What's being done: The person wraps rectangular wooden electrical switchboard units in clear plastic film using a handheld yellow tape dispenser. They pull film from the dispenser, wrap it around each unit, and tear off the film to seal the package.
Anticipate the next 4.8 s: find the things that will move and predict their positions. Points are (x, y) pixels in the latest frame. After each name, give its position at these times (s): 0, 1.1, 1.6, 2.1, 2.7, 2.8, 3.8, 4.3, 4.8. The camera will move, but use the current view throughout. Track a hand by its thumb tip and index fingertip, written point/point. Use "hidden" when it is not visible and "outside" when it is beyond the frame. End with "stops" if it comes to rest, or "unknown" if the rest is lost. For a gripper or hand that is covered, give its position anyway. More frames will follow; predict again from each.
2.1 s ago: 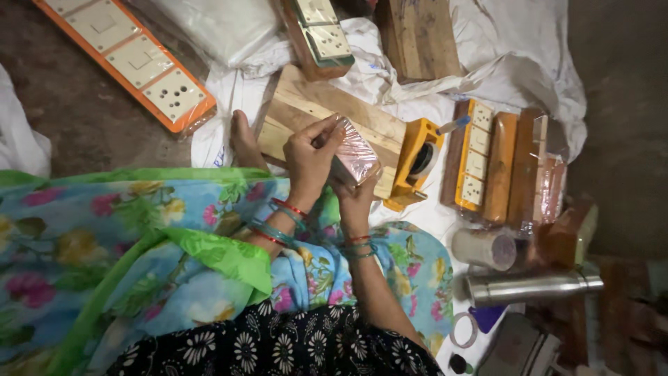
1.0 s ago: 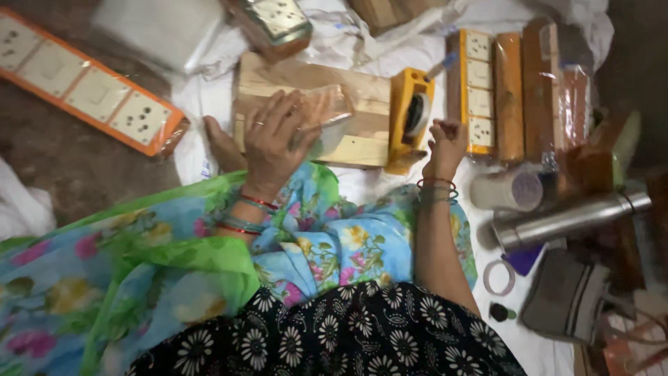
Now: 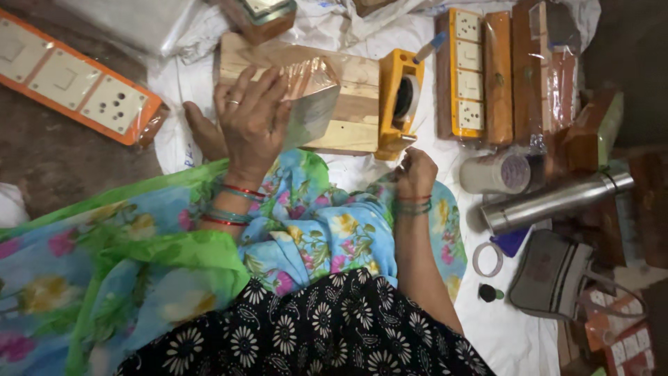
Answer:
small red-edged wooden switchboard in clear plastic: (307, 99) (296, 109) (321, 107) (322, 97) (303, 117) (307, 118) (316, 91) (326, 102) (330, 107)
left hand: (288, 103)/(282, 83) (290, 113)/(246, 54) (299, 116)/(301, 92) (330, 117)/(302, 79) (281, 93)/(278, 82) (283, 96)/(280, 82) (315, 89)/(297, 56) (304, 90)/(307, 76) (306, 99)/(310, 89)
right hand: (411, 151)/(412, 155) (288, 98)/(296, 75) (341, 94)/(362, 69) (336, 103)/(345, 88) (310, 124)/(319, 83) (315, 121)/(324, 78) (409, 126)/(407, 127) (407, 146)/(402, 147) (377, 149)/(382, 151)

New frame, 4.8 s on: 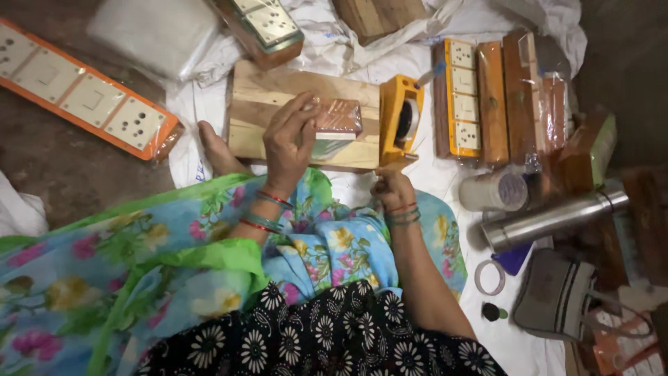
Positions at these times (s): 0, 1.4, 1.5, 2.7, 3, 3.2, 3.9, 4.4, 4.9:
small red-edged wooden switchboard in clear plastic: (335, 127) (331, 128) (330, 128) (307, 120) (304, 106) (322, 136) (321, 126) stops
left hand: (313, 121)/(317, 111) (320, 127)/(320, 95) (319, 124)/(312, 85) (293, 134)/(271, 107) (302, 134)/(280, 101) (315, 136)/(316, 137) (316, 148)/(323, 110) (321, 143)/(322, 119) (311, 139)/(312, 105)
right hand: (379, 168)/(383, 170) (346, 118)/(357, 117) (350, 114)/(353, 114) (369, 155)/(370, 153) (359, 160)/(358, 159) (347, 160)/(342, 145) (350, 135)/(352, 93) (404, 144)/(402, 144) (405, 171)/(402, 172)

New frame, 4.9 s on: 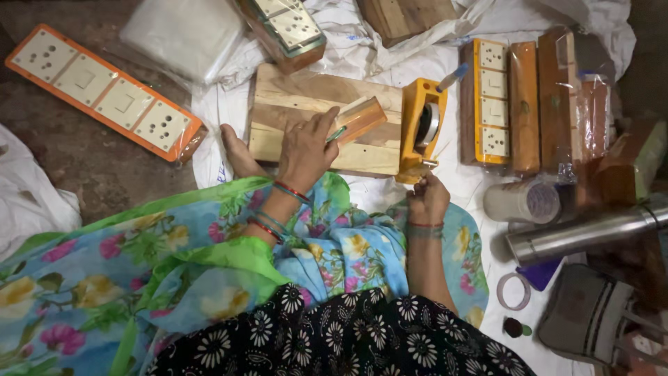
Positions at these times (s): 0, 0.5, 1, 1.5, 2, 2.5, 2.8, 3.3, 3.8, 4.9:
small red-edged wooden switchboard in clear plastic: (348, 124) (350, 124) (351, 119) (344, 115) (342, 132) (347, 120) (350, 124) (352, 116) (349, 119) (331, 134)
left hand: (334, 141)/(337, 107) (345, 148)/(347, 106) (345, 142)/(356, 113) (337, 135)/(347, 107) (312, 167)/(300, 118) (325, 160)/(298, 107) (326, 160)/(299, 107) (330, 159)/(297, 105) (328, 160)/(322, 121) (307, 153)/(304, 111)
right hand: (430, 174)/(427, 176) (390, 141)/(382, 140) (360, 133)/(373, 130) (358, 143)/(363, 144) (435, 150)/(431, 148) (440, 152)/(437, 159) (428, 178)/(427, 180) (403, 153)/(401, 156) (339, 141)/(349, 134) (462, 156)/(470, 157)

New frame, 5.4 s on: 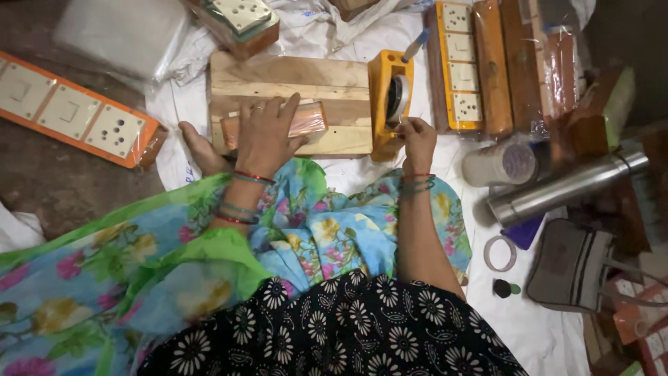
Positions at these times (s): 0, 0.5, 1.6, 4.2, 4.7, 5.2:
left hand: (306, 141)/(297, 95) (306, 141)/(295, 98) (305, 125)/(314, 111) unknown
right hand: (403, 120)/(400, 121) (392, 151)/(394, 152) (320, 126)/(334, 128) outside unknown

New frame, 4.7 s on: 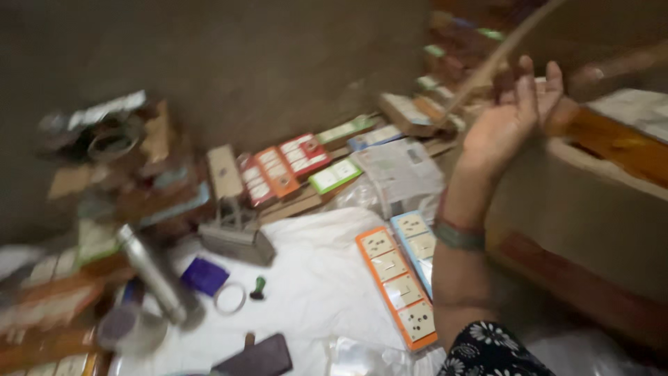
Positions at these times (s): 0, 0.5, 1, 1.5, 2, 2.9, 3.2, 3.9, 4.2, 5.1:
right hand: (520, 81)/(548, 66) (228, 268)/(220, 250) outside outside outside outside outside outside outside outside

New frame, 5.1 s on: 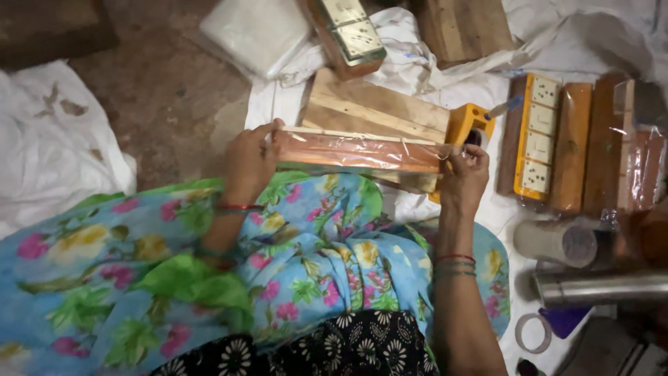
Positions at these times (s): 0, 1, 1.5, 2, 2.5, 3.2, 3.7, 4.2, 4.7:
long orange switchboard in clear plastic: (360, 153) (364, 133) (367, 142) (366, 140) (362, 140) (365, 135) stops
left hand: (277, 138)/(278, 124) (276, 114)/(261, 78) (375, 150)/(381, 129) (376, 139)/(373, 133) (375, 133)/(380, 122) (372, 119)/(376, 113) (377, 122)/(379, 116) (376, 142)/(377, 136) (374, 132)/(375, 128)
right hand: (456, 151)/(470, 148) (472, 117)/(484, 108) (476, 132)/(479, 131) (468, 133)/(474, 129) (469, 127)/(472, 128) (491, 116)/(506, 110) (380, 139)/(383, 116) (397, 138)/(397, 127) (496, 149)/(500, 151)

